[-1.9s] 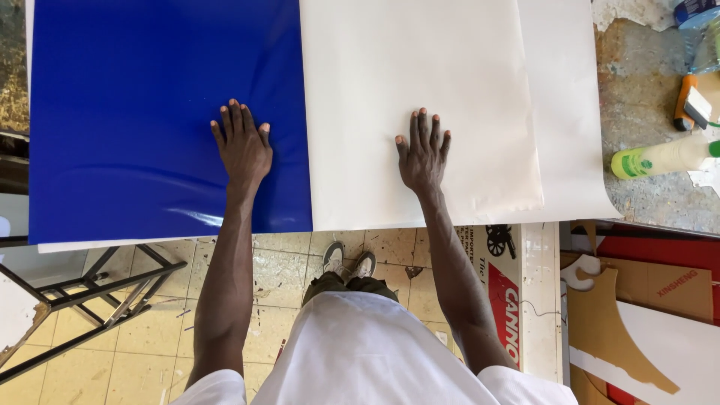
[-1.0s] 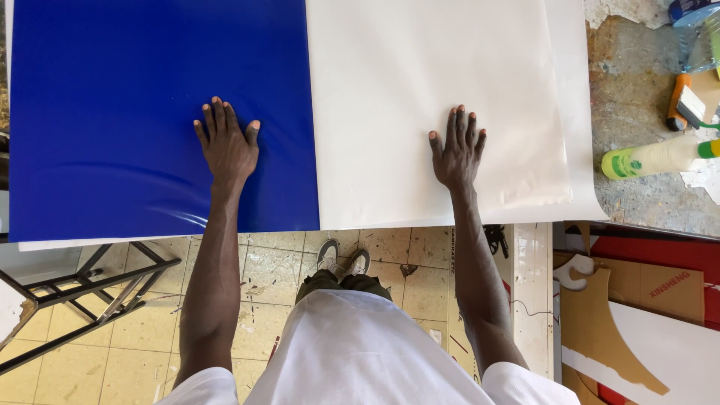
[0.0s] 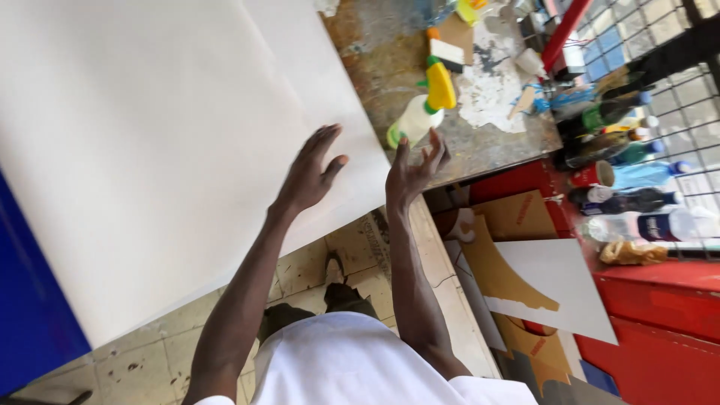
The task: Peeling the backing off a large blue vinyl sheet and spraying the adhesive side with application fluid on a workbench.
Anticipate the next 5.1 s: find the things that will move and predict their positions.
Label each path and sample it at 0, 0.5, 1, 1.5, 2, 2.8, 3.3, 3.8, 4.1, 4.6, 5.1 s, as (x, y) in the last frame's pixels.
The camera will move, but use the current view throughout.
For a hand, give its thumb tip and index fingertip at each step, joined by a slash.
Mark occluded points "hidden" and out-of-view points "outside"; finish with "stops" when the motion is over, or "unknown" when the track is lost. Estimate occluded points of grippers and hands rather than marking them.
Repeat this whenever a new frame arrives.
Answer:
spray bottle with yellow trigger head: (421, 115) (376, 180) (121, 395) (91, 404) outside outside outside outside outside outside outside
left hand: (347, 158)/(340, 131) (395, 220)/(358, 165) (173, 383)/(136, 371) outside/(107, 386) outside outside outside outside outside outside outside/(5, 382)
right hand: (400, 139)/(427, 129) (333, 184)/(344, 157) (65, 400)/(89, 392) (39, 393)/(61, 385) outside outside outside outside outside outside outside

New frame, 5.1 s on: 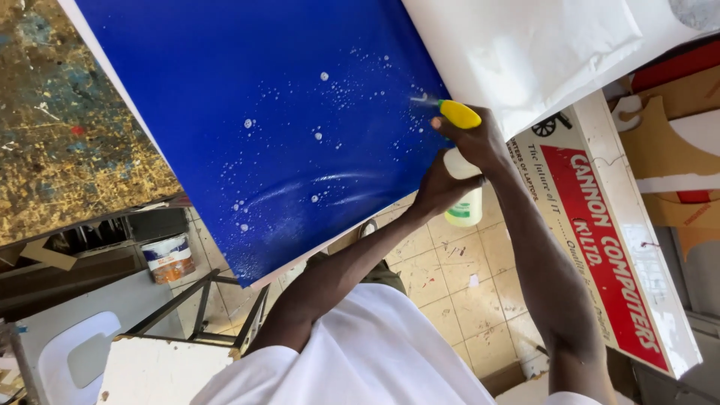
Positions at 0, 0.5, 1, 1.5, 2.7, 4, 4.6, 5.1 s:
spray bottle with yellow trigger head: (461, 162) (487, 110) (435, 27) (362, 65) (208, 86) (260, 77) (321, 11) outside
left hand: (498, 175)/(474, 148) (521, 119)/(493, 97) (467, 42)/(455, 17) (394, 54)/(357, 46) (234, 77)/(207, 65) (282, 98)/(281, 66) (356, 51)/(355, 20) outside
right hand: (430, 124)/(444, 132) (455, 64)/(467, 74) outside (304, 35)/(326, 44) (127, 55)/(160, 60) (230, 8)/(254, 26) outside outside

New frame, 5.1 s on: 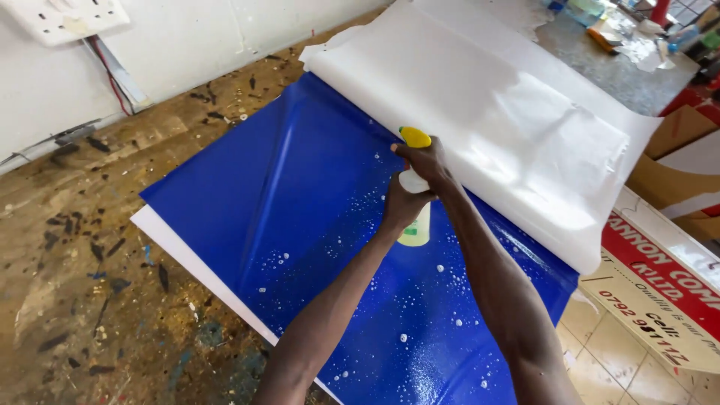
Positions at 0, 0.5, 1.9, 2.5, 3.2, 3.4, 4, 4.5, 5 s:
spray bottle with yellow trigger head: (414, 181) (368, 154) (299, 189) (273, 234) (345, 292) (359, 276) (386, 228) (310, 261) (337, 292)
left hand: (446, 193)/(421, 175) (401, 164)/(377, 146) (333, 193)/(307, 180) (306, 225)/(275, 219) (378, 281)/(341, 268) (394, 276)/(363, 255) (425, 242)/(400, 213) (341, 255)/(313, 242) (379, 296)/(340, 271)
right hand: (388, 148)/(401, 160) (336, 116)/(353, 126) (253, 174)/(273, 178) (217, 222)/(238, 218) (285, 286)/(303, 275) (316, 247)/(339, 250) (346, 195)/(366, 211) (257, 241)/(285, 238) (287, 270)/(314, 275)

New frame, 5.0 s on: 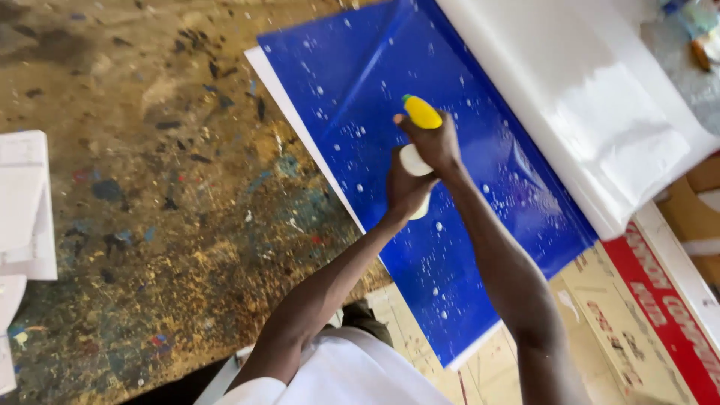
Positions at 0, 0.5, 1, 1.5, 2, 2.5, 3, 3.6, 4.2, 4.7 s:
spray bottle with yellow trigger head: (416, 159) (586, 273) (617, 315) (603, 243) (603, 287) (645, 267) (669, 224) outside outside outside
left hand: (449, 173)/(418, 149) (621, 297)/(589, 260) (643, 324)/(612, 291) (616, 243)/(588, 220) (608, 273)/(576, 269) (665, 258)/(624, 248) (699, 226)/(657, 209) outside (699, 134)/(683, 125) (639, 191)/(620, 175)
right hand: (389, 121)/(406, 135) (577, 237)/(583, 252) (597, 300)/(594, 284) (594, 246)/(590, 231) (579, 292)/(573, 283) (624, 265)/(618, 258) (651, 217)/(648, 215) (715, 131)/outside (697, 108)/outside (627, 136)/(645, 117)

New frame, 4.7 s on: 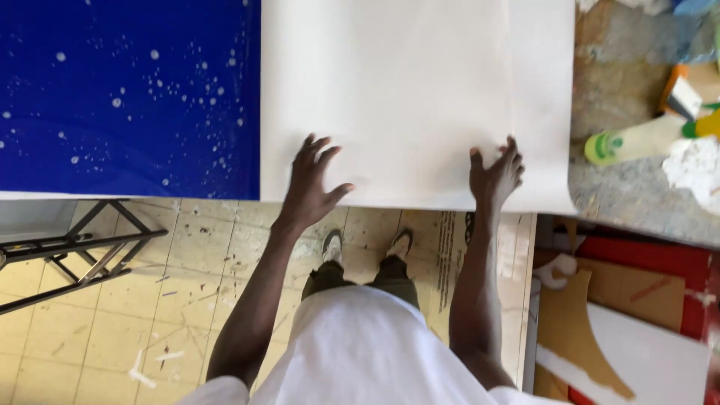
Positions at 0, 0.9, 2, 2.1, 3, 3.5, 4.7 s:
white backing paper: (385, 101) (387, 103) (422, 71) (425, 72) (454, 58) (496, 71) (473, 75)
left hand: (356, 186)/(341, 152) (377, 187)/(382, 181) (262, 113)/(244, 101) (261, 113)/(244, 103) (255, 111)/(239, 104) (254, 111)/(238, 104) (242, 131)/(223, 127)
right hand: (472, 153)/(508, 141) (388, 166)/(361, 185) (440, 148)/(451, 151) (452, 141)/(463, 145) (521, 129)/(522, 142) (556, 155)/(539, 159) (373, 174)/(373, 159)

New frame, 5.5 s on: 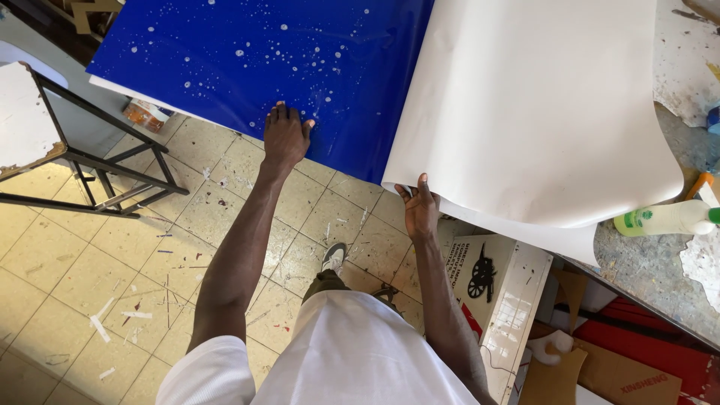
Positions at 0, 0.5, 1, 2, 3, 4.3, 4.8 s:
white backing paper: (538, 110) (535, 108) (533, 107) (529, 106) (525, 99) stops
left hand: (314, 120)/(291, 112) (312, 127)/(291, 116) (320, 139)/(304, 120) (305, 118)/(286, 92) (307, 130)/(288, 109) (307, 139)/(290, 123) (305, 141)/(291, 131)

